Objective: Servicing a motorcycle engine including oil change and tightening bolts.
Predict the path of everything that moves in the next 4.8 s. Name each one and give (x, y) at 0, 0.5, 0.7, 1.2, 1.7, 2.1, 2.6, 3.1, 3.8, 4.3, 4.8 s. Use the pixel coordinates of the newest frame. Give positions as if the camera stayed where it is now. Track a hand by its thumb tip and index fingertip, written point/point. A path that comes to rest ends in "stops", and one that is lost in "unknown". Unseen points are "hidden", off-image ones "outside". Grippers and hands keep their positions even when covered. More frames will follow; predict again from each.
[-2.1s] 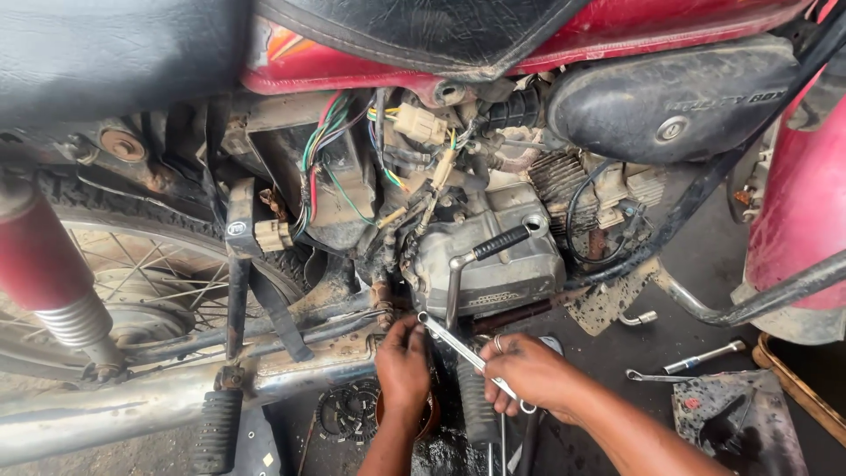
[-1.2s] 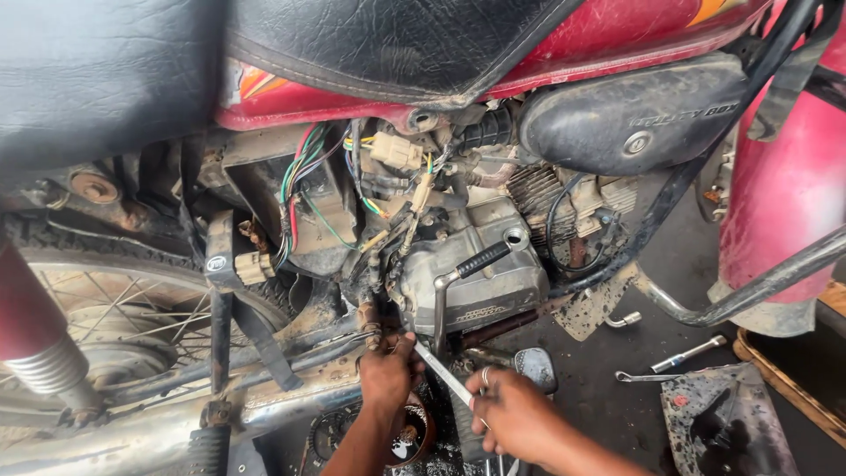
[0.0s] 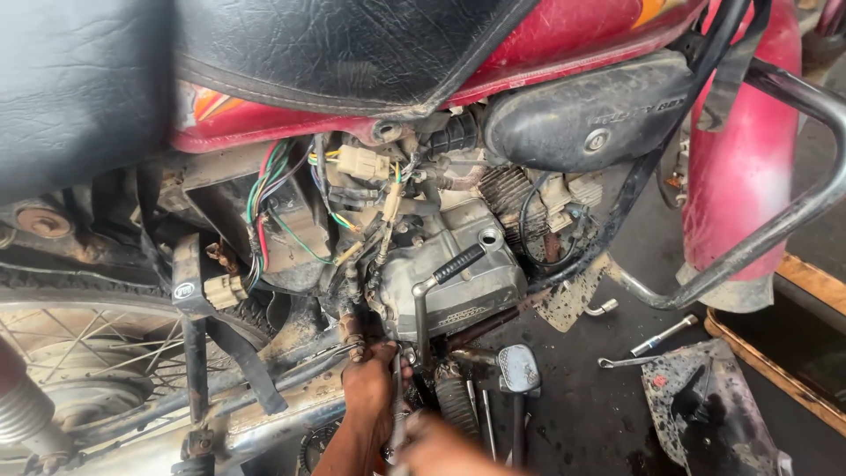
long silver ring spanner: (398, 413) (457, 375) (398, 420) (441, 387) (401, 415) (458, 366) (446, 395) (455, 373) (449, 368) (428, 384) (401, 404)
left hand: (391, 343)/(395, 348) (396, 346)/(403, 347) (396, 347)/(403, 348) (394, 343)/(400, 345) (400, 342)/(405, 344) (395, 340)/(400, 343) (397, 340)/(403, 344) (400, 343)/(404, 344) (393, 341)/(397, 342) (394, 332)/(399, 333) (392, 330)/(399, 330)
right hand: (400, 453)/(397, 450) (463, 399)/(462, 401) (399, 464)/(397, 457) (455, 399)/(452, 396) (411, 450)/(405, 439) (480, 384)/(476, 384) (459, 426)/(455, 424) (474, 382)/(473, 384) (462, 382)/(457, 386) (439, 402)/(437, 401) (410, 429)/(403, 419)

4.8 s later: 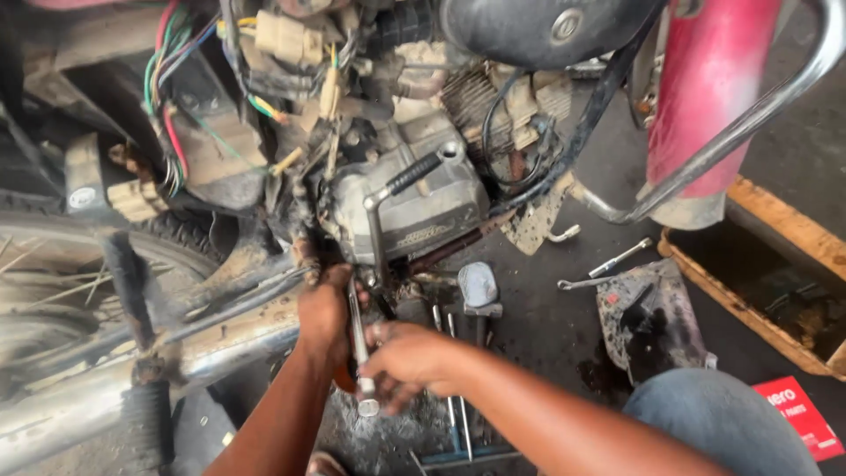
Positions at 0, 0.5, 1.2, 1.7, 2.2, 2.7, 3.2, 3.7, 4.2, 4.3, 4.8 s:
long silver ring spanner: (360, 344) (357, 348) (360, 346) (361, 348) (359, 352) (361, 347) (381, 335) (399, 320) (406, 308) (366, 346) (392, 326)
right hand: (369, 367)/(362, 358) (362, 373)/(358, 359) (367, 369)/(364, 358) (361, 373)/(357, 362) (356, 382)/(348, 362) (370, 364)/(366, 346) (392, 348)/(387, 344) (403, 332)/(399, 328) (411, 321)/(406, 318) (375, 361)/(373, 351) (399, 340)/(393, 334)

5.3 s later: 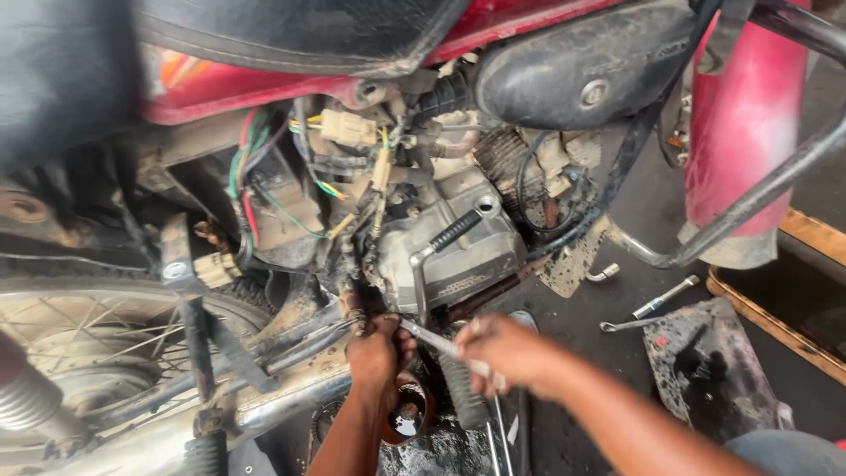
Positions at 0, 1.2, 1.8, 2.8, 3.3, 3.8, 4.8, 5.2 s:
long silver ring spanner: (449, 349) (416, 391) (402, 396) (448, 351) (447, 348) (445, 351) (423, 379) (448, 356)
right hand: (452, 363)/(446, 363) (425, 408)/(424, 386) (407, 429)/(399, 416) (458, 367)/(453, 366) (452, 359)/(451, 363) (446, 364)/(444, 370) (420, 395)/(417, 393) (453, 361)/(452, 353)

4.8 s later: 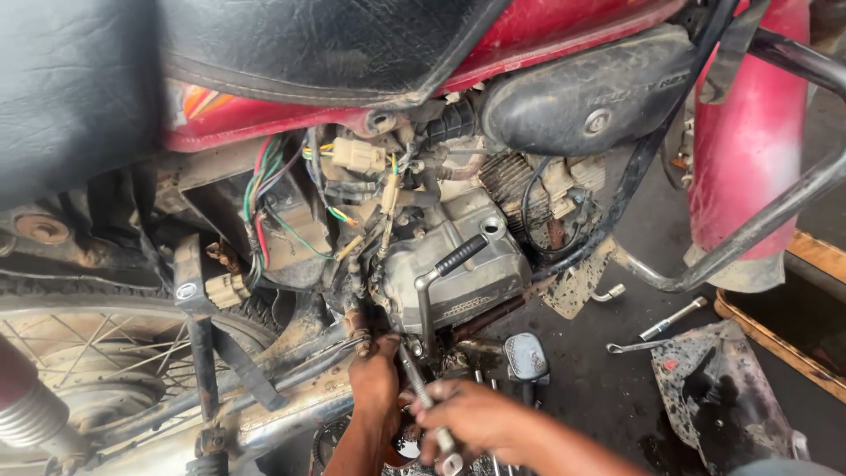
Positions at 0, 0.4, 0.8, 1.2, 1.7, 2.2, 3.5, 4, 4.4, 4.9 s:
long silver ring spanner: (426, 401) (450, 377) (452, 379) (421, 395) (433, 395) (447, 397) hidden (441, 405) (461, 380) (457, 387)
left hand: (393, 339)/(400, 339) (397, 338)/(401, 346) (418, 322)/(391, 346) (494, 243)/(483, 225) (492, 248)/(483, 228) (490, 246)/(480, 231) (492, 243)/(486, 222) stops
right hand: (422, 417)/(419, 415) (456, 382)/(454, 374) (445, 379)/(447, 370) (395, 395)/(398, 393) (393, 393)/(376, 394) (433, 377)/(434, 405) unknown

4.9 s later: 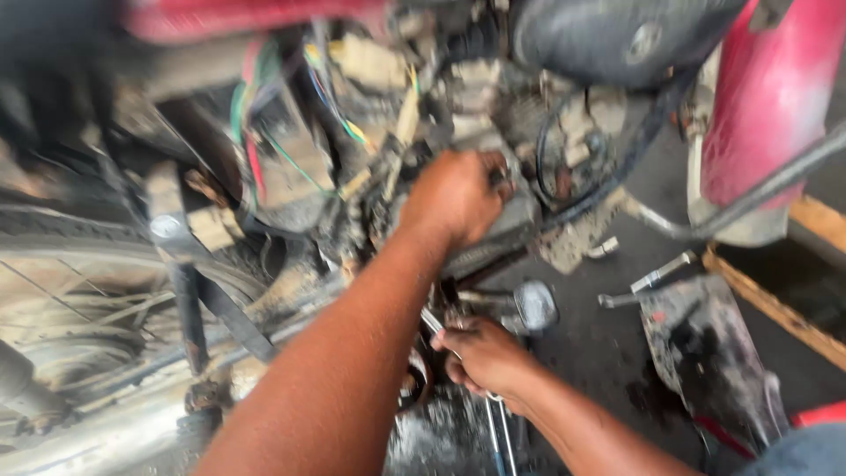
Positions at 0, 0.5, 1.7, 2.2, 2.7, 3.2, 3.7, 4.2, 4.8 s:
long silver ring spanner: (456, 349) hidden (463, 346) (461, 346) (459, 346) (457, 345) (471, 333) (469, 333) hidden

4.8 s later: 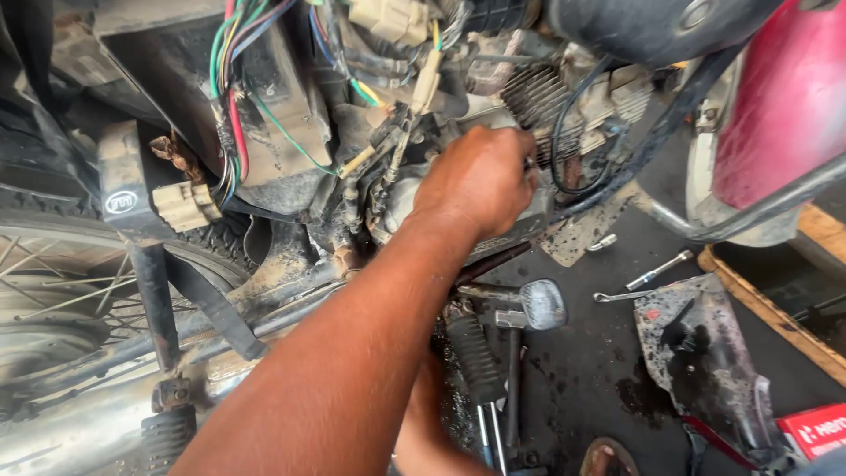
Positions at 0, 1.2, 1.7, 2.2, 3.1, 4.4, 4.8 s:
long silver ring spanner: hidden (451, 344) (467, 336) (444, 374) (411, 375) hidden (402, 358)
left hand: (530, 181)/(531, 162) (529, 186)/(508, 168) (529, 178)/(508, 167) (520, 187)/(507, 172) (532, 189)/(516, 171) (532, 179)/(505, 161) (535, 187)/(497, 166)
right hand: (377, 344)/(373, 349) (420, 312)/(422, 341) (425, 310)/(435, 337) (411, 326)/(419, 358) (404, 334)/(394, 350) unknown

